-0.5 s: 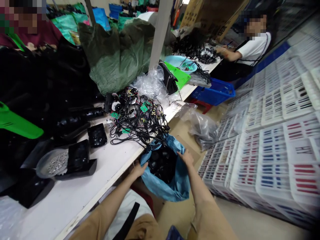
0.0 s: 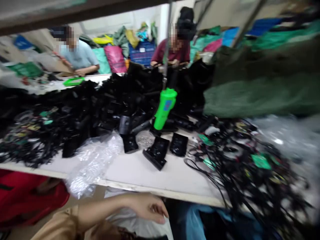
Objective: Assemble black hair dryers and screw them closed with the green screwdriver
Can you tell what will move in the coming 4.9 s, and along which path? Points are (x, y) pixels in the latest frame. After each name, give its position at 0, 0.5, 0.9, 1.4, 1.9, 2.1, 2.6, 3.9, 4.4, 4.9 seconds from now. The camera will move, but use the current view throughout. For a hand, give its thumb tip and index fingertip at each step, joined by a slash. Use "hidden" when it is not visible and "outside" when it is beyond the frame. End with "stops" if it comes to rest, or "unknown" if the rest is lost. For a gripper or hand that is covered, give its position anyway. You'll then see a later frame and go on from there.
black hair dryer half shell: (125, 125) (123, 124) (120, 125) (133, 170) (134, 170) (134, 170) (132, 175) (123, 168) stops
black hair dryer half shell: (130, 143) (130, 143) (130, 143) (130, 143) (130, 143) (130, 143) (130, 143) (130, 143) (130, 137) (126, 132)
small round mesh grille: hidden hidden hidden hidden hidden hidden hidden (124, 153) (134, 157) (126, 156)
left hand: (164, 223)/(169, 218) (127, 129)/(120, 119) (122, 127)/(121, 121) (124, 177)/(131, 181) (118, 165)/(121, 160) (118, 166)/(121, 159) (126, 175)/(129, 159) (117, 160)/(118, 155) (123, 138)/(124, 138) (125, 161)/(122, 152)

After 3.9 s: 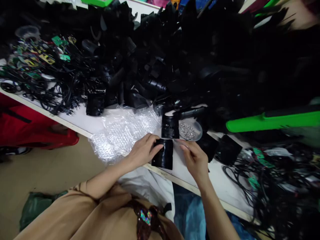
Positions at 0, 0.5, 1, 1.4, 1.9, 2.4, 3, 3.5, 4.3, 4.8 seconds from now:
black hair dryer half shell: (163, 154) (166, 154) (164, 154) (166, 156) (167, 156) (168, 155) (170, 156) (170, 153) (279, 207) (279, 207)
black hair dryer half shell: (170, 127) (173, 118) (172, 110) stops
fan motor with circuit board and cord: hidden hidden hidden hidden hidden hidden hidden hidden (297, 170) (286, 150)
small round mesh grille: (170, 139) (181, 149) (175, 145) (169, 140) (168, 142) (169, 143) (169, 142) hidden hidden hidden
left hand: (162, 145)/(160, 137) (164, 116)/(163, 116) (167, 147)/(159, 132) (158, 146)/(162, 136) (159, 147)/(163, 137) (159, 147)/(164, 138) (159, 148)/(164, 139) (158, 148)/(162, 139) (165, 146)/(161, 133) (173, 148)/(167, 136)
right hand: (182, 145)/(177, 140) (182, 152)/(184, 142) (180, 147)/(176, 146) (174, 141)/(171, 140) (175, 143)/(173, 143) (175, 144)/(173, 145) (175, 143)/(175, 145) (175, 145)/(170, 145) (299, 168)/(287, 164) (281, 153)/(296, 148)

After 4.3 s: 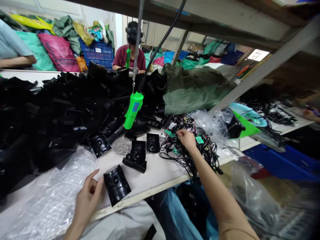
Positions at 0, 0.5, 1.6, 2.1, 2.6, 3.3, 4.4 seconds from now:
fan motor with circuit board and cord: (179, 134) (173, 126) (171, 148) (129, 175) (116, 170) (119, 149) (179, 133)
left hand: (102, 180)/(98, 170) (107, 178)/(103, 170) (150, 171)/(143, 145) (134, 174)/(129, 159) unknown
right hand: (178, 133)/(176, 134) (173, 129)/(174, 123) (179, 142)/(183, 140) (197, 170)/(195, 166) (222, 141)/(216, 147) (178, 166)/(172, 157) (165, 159)/(159, 152)

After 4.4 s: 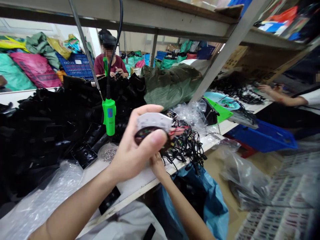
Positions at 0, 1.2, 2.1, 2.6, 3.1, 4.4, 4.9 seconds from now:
black hair dryer half shell: (109, 200) (109, 200) (104, 193) (109, 191) (108, 190) (102, 185) (102, 186)
fan motor with circuit board and cord: (153, 130) (89, 191) (102, 198) (105, 194) (104, 192) (98, 188) (98, 187)
left hand: (162, 126)/(152, 111) (86, 184)/(95, 179) (90, 195)/(101, 195) (94, 201)/(98, 195) (95, 198)/(99, 196) (90, 192)/(93, 191) (89, 192)/(93, 194)
right hand: (152, 157)/(145, 152) (102, 201)/(101, 176) (115, 186)/(113, 191) (112, 184)/(111, 187) (110, 184)/(112, 186) (104, 180)/(104, 183) (105, 180)/(105, 184)

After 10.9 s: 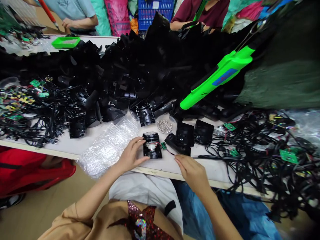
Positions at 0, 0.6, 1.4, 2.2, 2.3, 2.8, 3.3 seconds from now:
left hand: (147, 156)/(146, 140) (149, 156)/(152, 151) (156, 169)/(154, 161) (148, 158)/(149, 152) (149, 158)/(150, 151) (153, 157)/(153, 152) (153, 159)/(153, 153)
right hand: (177, 160)/(174, 156) (171, 153)/(168, 156) (162, 163)/(160, 163) (158, 150)/(158, 152) (158, 150)/(157, 152) (158, 152)/(157, 151) (158, 154)/(157, 155)

